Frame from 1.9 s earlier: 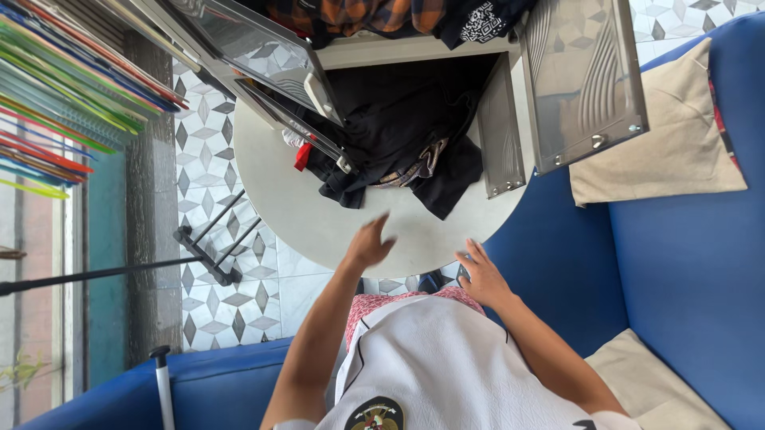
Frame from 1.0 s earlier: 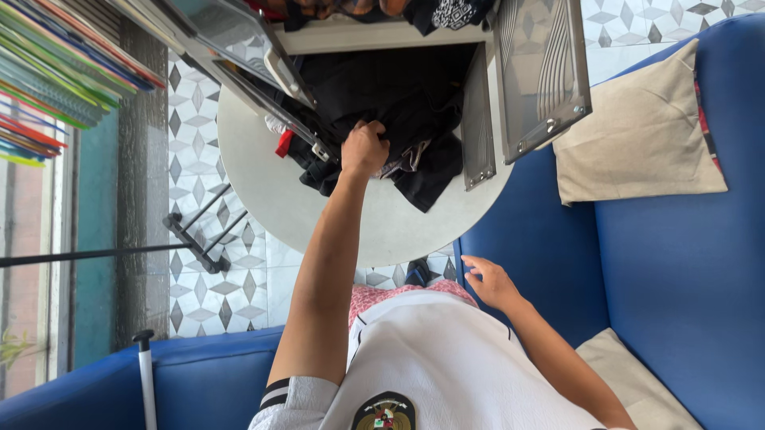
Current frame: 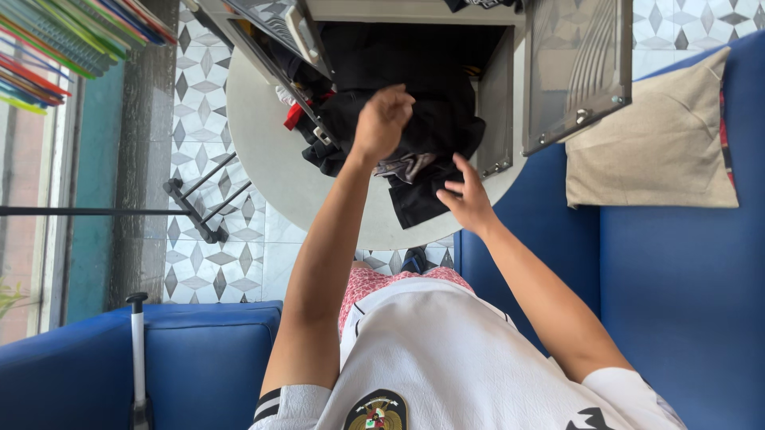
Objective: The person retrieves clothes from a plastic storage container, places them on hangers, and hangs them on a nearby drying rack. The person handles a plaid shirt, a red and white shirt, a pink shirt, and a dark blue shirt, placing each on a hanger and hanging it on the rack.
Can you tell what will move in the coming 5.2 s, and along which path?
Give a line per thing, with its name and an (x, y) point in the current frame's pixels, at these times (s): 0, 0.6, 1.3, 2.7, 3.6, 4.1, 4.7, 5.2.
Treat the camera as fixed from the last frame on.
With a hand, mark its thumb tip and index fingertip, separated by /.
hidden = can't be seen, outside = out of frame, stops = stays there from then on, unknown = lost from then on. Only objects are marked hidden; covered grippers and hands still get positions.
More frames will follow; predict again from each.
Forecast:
orange and navy plaid shirt: outside outside outside outside (502, 69) (489, 82) (484, 90) (408, 163)
black garment: (412, 110) (430, 109) (427, 35) (427, 35) (427, 35) hidden hidden hidden
translucent grey cabinet door: (281, 21) (281, 21) outside (213, 23) stops
left hand: (412, 110)/(408, 97) (422, 172)/(420, 134) (409, 111)/(418, 68) (341, 164)/(330, 158) (500, 50)/outside (464, 75)/(464, 46) (414, 113)/(420, 76) (375, 188)/(388, 149)
right hand: (440, 194)/(456, 155) (470, 130)/(476, 109) outside (509, 69)/(522, 79) (485, 175)/(484, 172) (457, 207)/(464, 186) (475, 153)/(538, 115) (482, 163)/(508, 129)

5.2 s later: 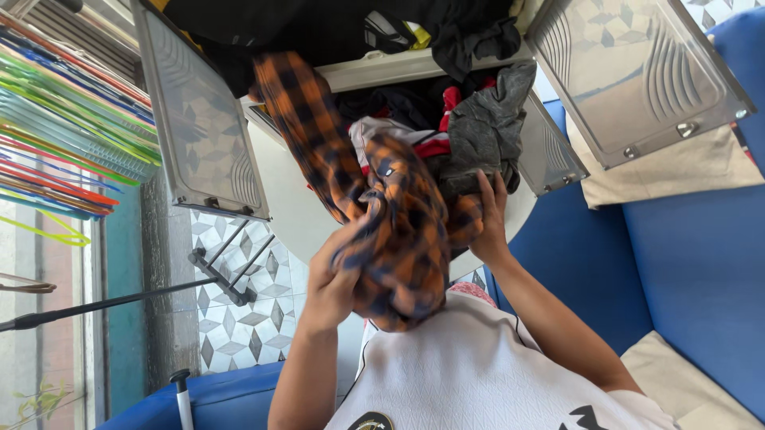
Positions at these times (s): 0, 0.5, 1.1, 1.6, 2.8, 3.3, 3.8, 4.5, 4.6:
orange and navy plaid shirt: (388, 227) (395, 240) (440, 231) (369, 251) (517, 304) (563, 313) (421, 229) (414, 236) (412, 236)
left hand: (359, 261)/(365, 223) (368, 264)/(366, 233) (332, 270)/(329, 248) (322, 310)/(323, 282) (343, 211)/(309, 189) (336, 198)/(326, 193) (351, 208)/(325, 181) (368, 224)/(380, 209) (362, 222)/(377, 209)
right hand: (463, 205)/(479, 171) (486, 209)/(487, 183) (588, 159)/(581, 131) (446, 246)/(406, 187) (504, 352)/(496, 324) (533, 292)/(528, 266) (413, 208)/(403, 200) (438, 222)/(433, 186) (434, 225)/(432, 187)

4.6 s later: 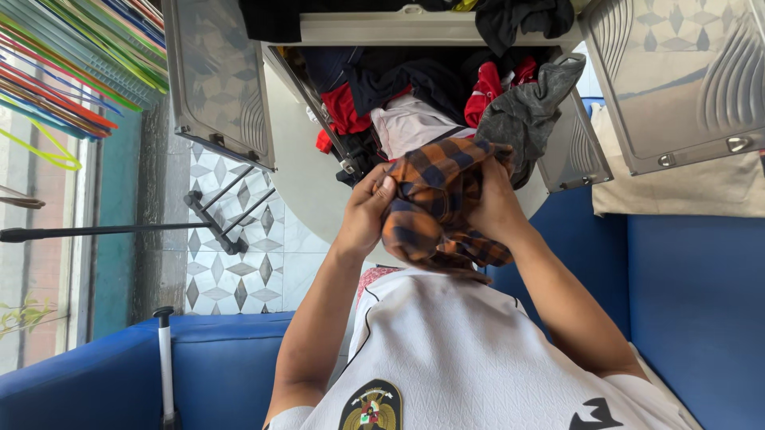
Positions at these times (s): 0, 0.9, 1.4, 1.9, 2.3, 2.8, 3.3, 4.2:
orange and navy plaid shirt: (438, 203) (441, 202) (413, 234) (448, 211) (427, 279) (391, 209) (411, 256) (405, 182)
left hand: (391, 180)/(407, 170) (391, 209)/(376, 168) (385, 212)/(391, 212) (410, 335)/(403, 315) (418, 266)/(395, 205) (368, 210)/(357, 185) (310, 305)/(281, 290) (346, 170)/(350, 168)
right hand: (461, 196)/(466, 156) (501, 154)/(485, 169) (443, 262)/(444, 200) (507, 121)/(511, 107) (416, 195)/(409, 182) (434, 234)/(434, 191) (569, 204)/(537, 162) (466, 154)/(473, 135)

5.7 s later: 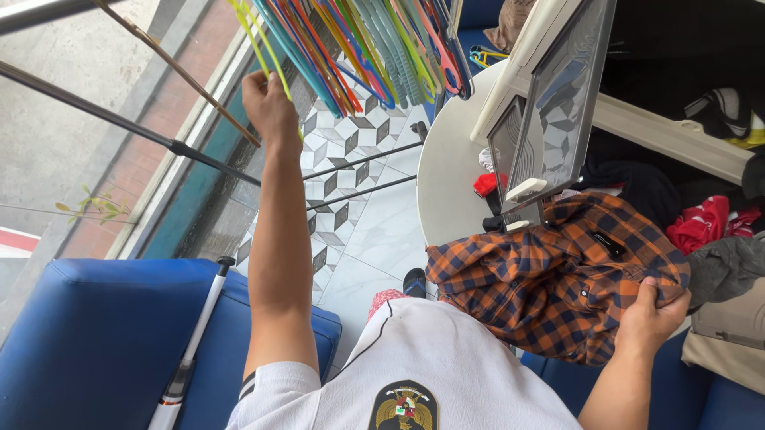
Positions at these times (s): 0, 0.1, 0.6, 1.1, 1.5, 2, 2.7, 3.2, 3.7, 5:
orange and navy plaid shirt: (556, 277) (555, 277) (550, 274) (545, 273) (550, 281) (547, 293) (591, 301) (649, 315) (631, 312) (594, 318)
lime green plastic hanger: (263, 54) (246, 44) (254, 53) (348, 131) outside outside outside outside outside (719, 317)
left hand: (269, 70)/(272, 75) (266, 76)/(270, 82) (272, 84)/(277, 85) (348, 243)/(339, 233) (488, 281)/(495, 265) (561, 275)/(566, 265) (573, 248)/(585, 250) (650, 243)/(658, 244) (575, 235)/(579, 238) (556, 266)/(556, 274)
right hand: (650, 278)/(664, 271) (648, 277)/(662, 269) (646, 275)/(657, 270) (631, 261)/(630, 267) (649, 286)/(661, 306) (602, 296)/(631, 294) (683, 309)/(673, 308) (758, 295)/(749, 286) outside (686, 346)/(708, 324)

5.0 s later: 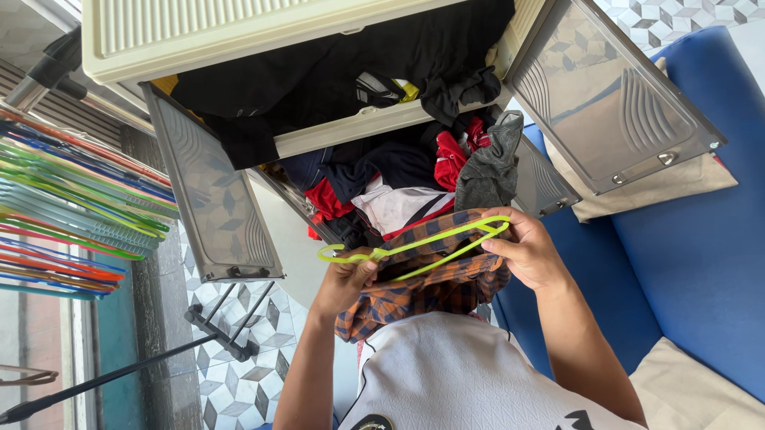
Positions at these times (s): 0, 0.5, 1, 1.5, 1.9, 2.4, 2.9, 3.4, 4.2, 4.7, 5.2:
orange and navy plaid shirt: (424, 275) (429, 273) (405, 289) (413, 284) (413, 288) (419, 281) (409, 289) (403, 257) (407, 280) (413, 284) (436, 263)
lime green plastic hanger: (424, 247) (417, 255) (407, 255) (404, 247) (403, 261) (406, 239) (403, 245) (446, 204) (424, 240) (424, 234) (452, 235)
left hand: (374, 261)/(383, 263) (382, 272)/(387, 266) (410, 264)/(412, 258) (412, 253)/(417, 242) (402, 270)/(405, 247) (347, 268)/(338, 259) (330, 268)/(332, 262) (369, 260)/(354, 258) (362, 270)/(350, 240) (391, 261)/(386, 245) (419, 271)/(413, 241)
right hand: (486, 244)/(485, 219) (503, 232)/(501, 205) (441, 278)/(435, 254) (472, 261)/(475, 229) (482, 253)/(477, 244) (506, 237)/(501, 226) (490, 260)/(483, 249) (520, 220)/(513, 212) (512, 233)/(514, 221) (478, 235)/(474, 230) (382, 311)/(375, 273)

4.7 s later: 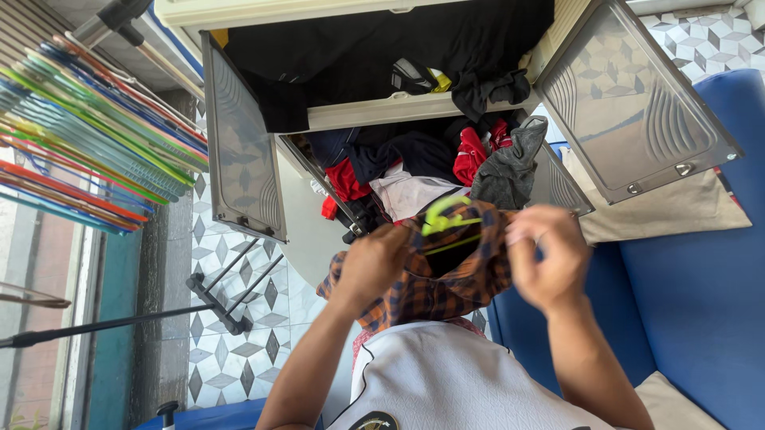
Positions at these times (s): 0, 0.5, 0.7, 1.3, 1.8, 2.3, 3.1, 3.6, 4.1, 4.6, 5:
orange and navy plaid shirt: (430, 272) (454, 256) (452, 257) (436, 236) (457, 241) (452, 276) (441, 282) (451, 274) (448, 274) (455, 288) (450, 274)
lime green plastic hanger: (448, 225) (473, 231) (472, 218) (406, 191) (359, 231) (435, 264) (424, 259) (435, 253) (457, 242) (482, 261) (444, 249)
left hand: (410, 247)/(407, 231) (435, 262)/(432, 232) (432, 243)/(430, 226) (352, 210)/(356, 193) (324, 245)/(333, 233) (374, 282)/(388, 269) (376, 273)/(379, 261) (392, 277)/(402, 257) (367, 268)/(373, 248) (383, 279)/(395, 261) (337, 266)/(345, 253)
right hand: (504, 232)/(502, 227) (396, 295)/(395, 257) (384, 315)/(384, 291) (523, 233)/(532, 217) (588, 227)/(612, 193) (539, 238)/(547, 235) (536, 259)/(530, 246) (542, 254)/(534, 241) (551, 244)/(558, 238) (529, 258)/(521, 245) (556, 247)/(553, 237)

